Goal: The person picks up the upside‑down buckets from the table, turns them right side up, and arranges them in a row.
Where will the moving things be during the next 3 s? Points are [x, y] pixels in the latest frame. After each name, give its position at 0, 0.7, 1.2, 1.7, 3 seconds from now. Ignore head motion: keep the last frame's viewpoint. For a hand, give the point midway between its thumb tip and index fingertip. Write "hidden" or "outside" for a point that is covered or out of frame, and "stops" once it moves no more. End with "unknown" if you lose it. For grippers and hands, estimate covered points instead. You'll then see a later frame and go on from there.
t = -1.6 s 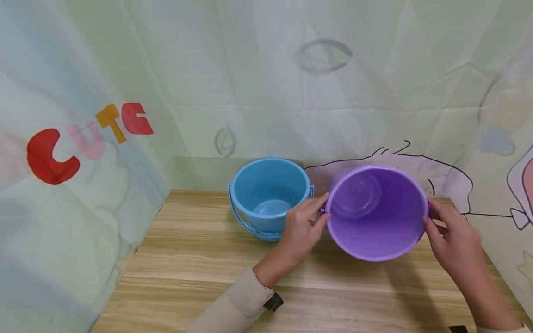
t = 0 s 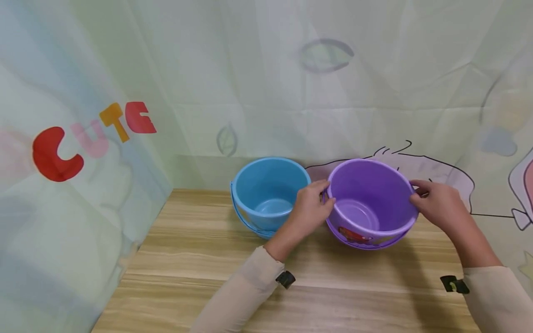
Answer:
left hand: [322, 190] [322, 191] [323, 195] [324, 202] [325, 200]
right hand: [398, 189] [394, 191] [396, 193] [394, 204] [393, 201]

